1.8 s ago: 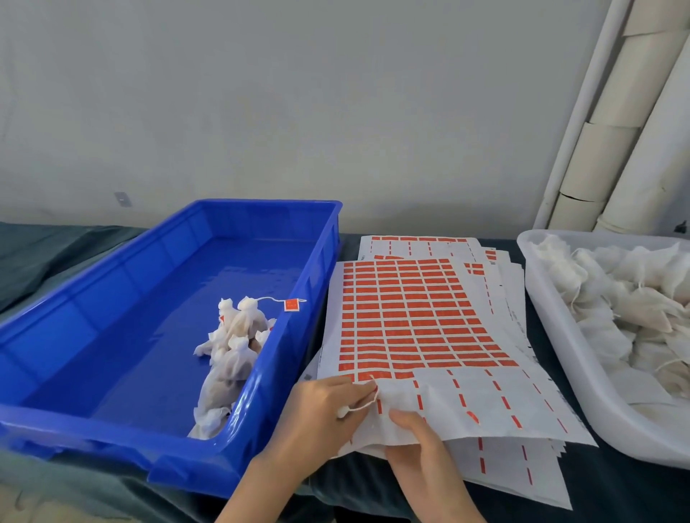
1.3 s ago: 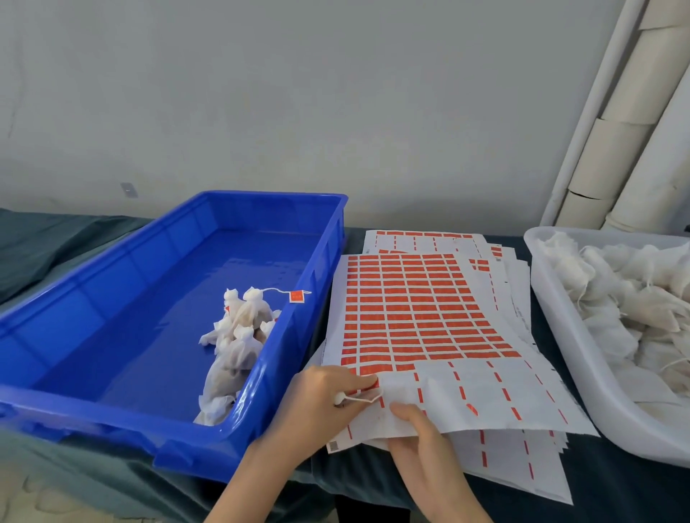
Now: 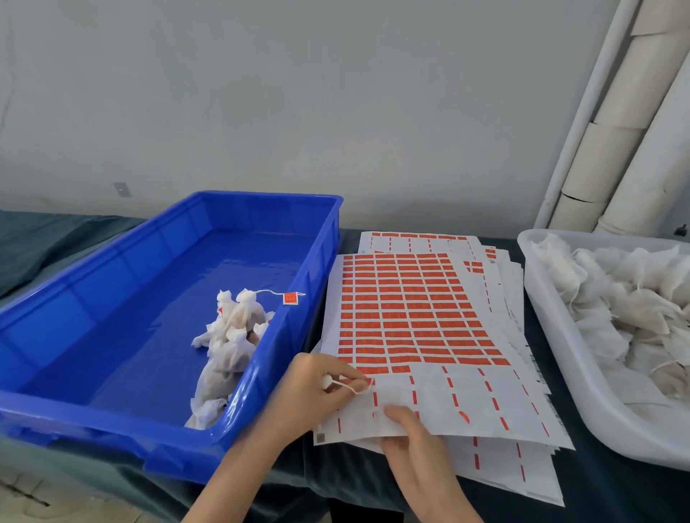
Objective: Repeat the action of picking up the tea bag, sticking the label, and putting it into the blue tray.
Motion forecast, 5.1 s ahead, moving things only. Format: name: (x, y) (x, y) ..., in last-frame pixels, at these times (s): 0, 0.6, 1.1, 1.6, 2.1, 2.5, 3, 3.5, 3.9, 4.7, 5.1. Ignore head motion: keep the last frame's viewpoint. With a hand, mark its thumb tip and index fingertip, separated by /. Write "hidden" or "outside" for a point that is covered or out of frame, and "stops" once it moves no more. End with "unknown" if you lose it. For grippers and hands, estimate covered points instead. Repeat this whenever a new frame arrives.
white tea bag with string: (327, 385) (337, 397) (341, 398) (347, 398) (327, 400) (342, 408) (344, 407) (321, 391) (318, 389) (356, 404) (354, 413)
small red label: hidden hidden hidden hidden (364, 379) (370, 381) (371, 380) (349, 355) (353, 336) (437, 358) (412, 407)
left hand: (367, 383)/(370, 372) (372, 389)/(377, 375) (376, 392)/(381, 379) (377, 392)/(377, 380) (364, 392)/(365, 376) (380, 397)/(381, 371) (378, 398)/(379, 379) (345, 349)/(347, 348) (346, 327)/(349, 330) (396, 336)/(393, 330) (390, 359)/(392, 350)
right hand: (377, 402)/(395, 371) (379, 401)/(394, 373) (382, 402)/(398, 367) (378, 401)/(398, 373) (376, 401)/(395, 372) (387, 394)/(395, 371) (393, 392)/(405, 367) (380, 390)/(390, 375) (364, 422)/(356, 454) (436, 356)/(427, 358) (410, 384)/(395, 419)

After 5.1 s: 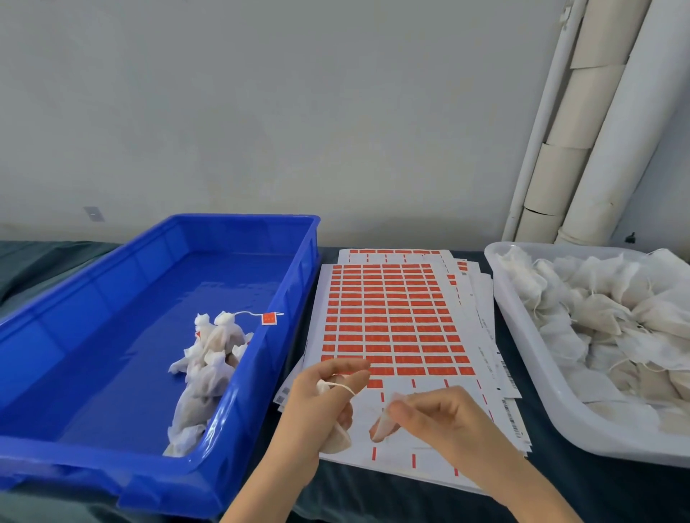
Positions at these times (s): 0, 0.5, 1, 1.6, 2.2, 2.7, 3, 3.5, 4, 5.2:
white tea bag with string: (333, 429) (322, 441) (336, 447) (341, 437) (336, 436) (335, 445) (332, 450) (337, 451) (337, 449) (255, 409)
small red label: (387, 418) (414, 388) (416, 371) (403, 390) (388, 380) (393, 387) (391, 390) (395, 388) (392, 389) (318, 360)
left hand: (367, 373)/(368, 365) (386, 397)/(378, 401) (405, 400)/(399, 397) (404, 386)/(398, 385) (381, 375)/(383, 386) (390, 382)/(389, 387) (389, 390)/(393, 395) (390, 384)/(391, 407) (386, 380)/(356, 417) (264, 371)/(271, 351)
right hand: (383, 396)/(371, 432) (407, 369)/(394, 412) (416, 365)/(408, 369) (402, 381)/(395, 388) (391, 399)/(400, 359) (404, 385)/(397, 387) (397, 388)/(397, 394) (405, 382)/(399, 370) (409, 395)/(398, 376) (313, 350)/(310, 350)

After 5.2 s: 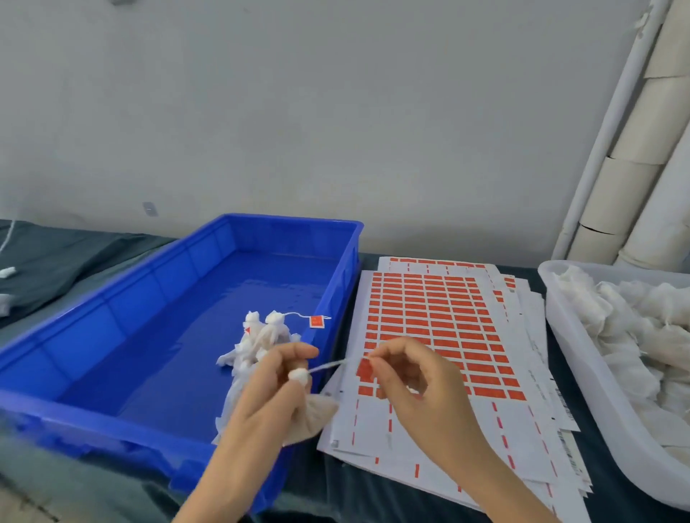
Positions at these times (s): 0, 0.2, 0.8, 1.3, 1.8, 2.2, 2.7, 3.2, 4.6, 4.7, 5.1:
white tea bag with string: (308, 412) (261, 364) (284, 331) stops
white tea bag with string: hidden hidden hidden hidden hidden hidden (669, 381) (552, 337) (478, 416) (478, 415) (448, 373)
small red label: (365, 369) (297, 349) (321, 326) (329, 320) stops
left hand: (317, 375)/(325, 356) (266, 337)/(265, 319) (288, 323)/(291, 291) (628, 373)/(647, 361) (666, 427)/(666, 412) (680, 413)/(659, 403) (688, 348)/(677, 355) (546, 299)/(543, 303) (482, 352)/(486, 367) (480, 351)/(487, 362) (451, 352)/(472, 351)
right hand: (368, 359)/(365, 358) (272, 354)/(273, 329) (295, 323)/(290, 307) (676, 356)/(665, 341) outside (677, 433)/(689, 430) outside (579, 310)/(574, 311) (485, 318)/(487, 317) (487, 310)/(490, 310) (511, 333)/(511, 332)

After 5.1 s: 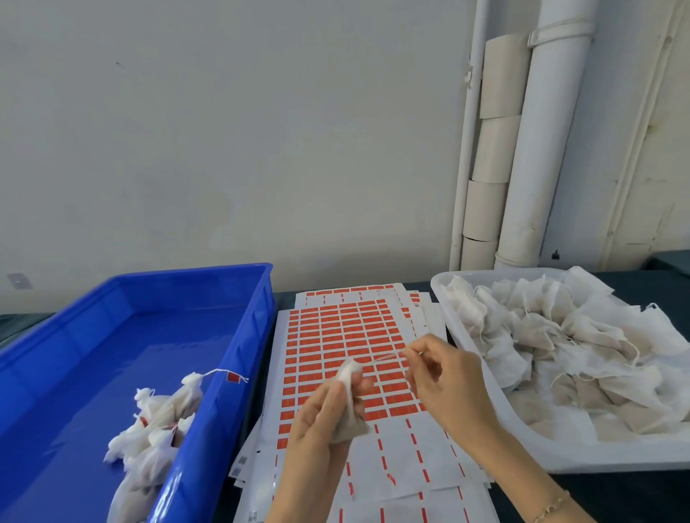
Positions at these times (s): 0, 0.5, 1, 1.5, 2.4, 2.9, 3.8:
white tea bag with string: (348, 408) (361, 406) (364, 423) (363, 433) (370, 439) (372, 444) (358, 455)
left hand: (346, 387)/(367, 380) (368, 404)/(377, 378) (364, 396)/(382, 397) (358, 399)/(365, 409) (382, 408)/(376, 406) (381, 416)/(385, 414) (366, 429)/(362, 438)
right hand: (398, 355)/(401, 353) (359, 413)/(358, 425) (371, 409)/(375, 397) (374, 407)/(379, 404) (387, 436)/(390, 411) (384, 437)/(388, 419) (387, 364)/(389, 359)

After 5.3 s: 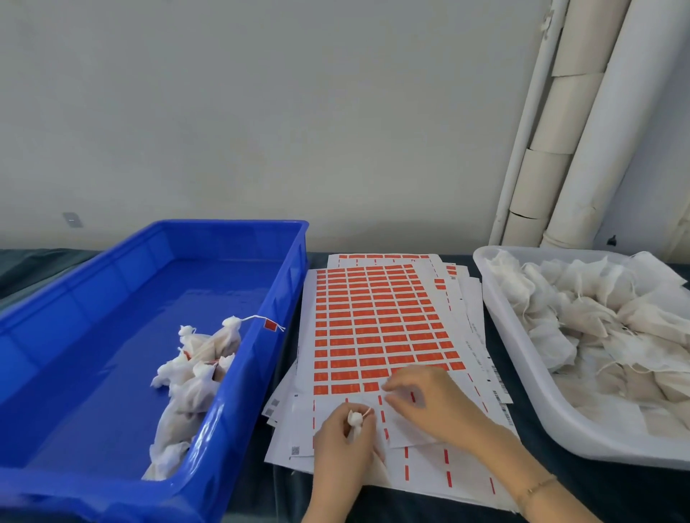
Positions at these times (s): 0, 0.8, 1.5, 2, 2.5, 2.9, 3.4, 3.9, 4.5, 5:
sheet of red labels: (383, 343) (383, 343) (383, 343) (383, 343) (383, 345) (382, 352) (391, 358) stops
white tea bag with string: (367, 451) (365, 453) (365, 455) (366, 473) (374, 468) (383, 469) (392, 481) (396, 483) (397, 486) (381, 497)
small red label: (371, 386) (371, 386) (371, 386) (371, 386) (371, 386) (371, 386) (372, 391) (373, 394) (372, 392) (355, 345)
left hand: (371, 411)/(374, 412) (367, 408)/(369, 410) (369, 409)/(372, 412) (350, 418)/(363, 403) (367, 383)/(382, 405) (357, 413)/(343, 411) (371, 404)/(331, 397) (375, 405)/(339, 398) (377, 406)/(345, 398) (392, 404)/(362, 394)
right hand: (381, 396)/(374, 381) (365, 384)/(365, 385) (362, 387)/(359, 375) (381, 437)/(369, 411) (376, 437)/(378, 427) (382, 396)/(373, 373) (367, 396)/(362, 385) (373, 391)/(368, 389) (373, 389)/(371, 389) (364, 345)/(361, 343)

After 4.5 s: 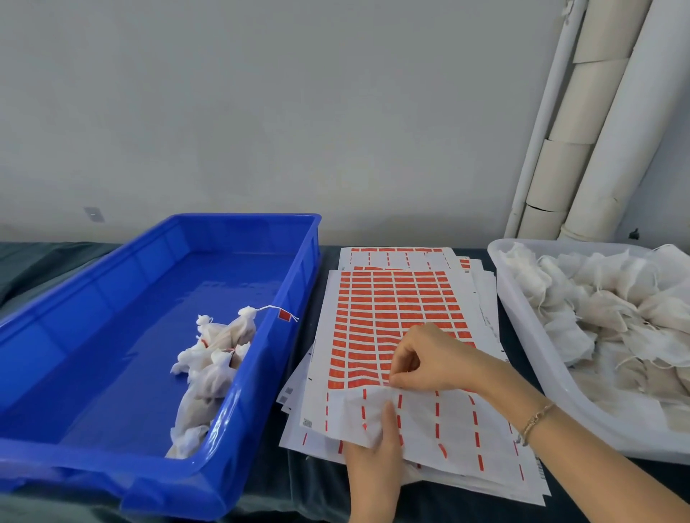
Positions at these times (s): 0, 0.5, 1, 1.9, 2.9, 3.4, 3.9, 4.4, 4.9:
white tea bag with string: (410, 473) (394, 483) (339, 467) (350, 437) (357, 413) (359, 418) (363, 427) (379, 434) (379, 441)
small red label: (385, 382) (369, 335) (409, 325) (423, 352) (428, 378) (428, 381) (414, 360) (426, 362) (434, 367)
left hand: (390, 395)/(358, 387) (405, 393)/(375, 383) (317, 360)/(362, 402) (369, 374)/(378, 382) (428, 371)/(428, 373) (422, 365)/(420, 367) (408, 352)/(412, 366) (413, 354)/(419, 366) (420, 360)/(429, 374)
right hand: (386, 379)/(384, 378) (377, 335)/(374, 333) (404, 334)/(379, 371) (420, 361)/(370, 396) (422, 356)/(404, 353) (423, 359)/(408, 345) (442, 336)/(429, 319) (432, 378)/(422, 346) (441, 369)/(432, 352)

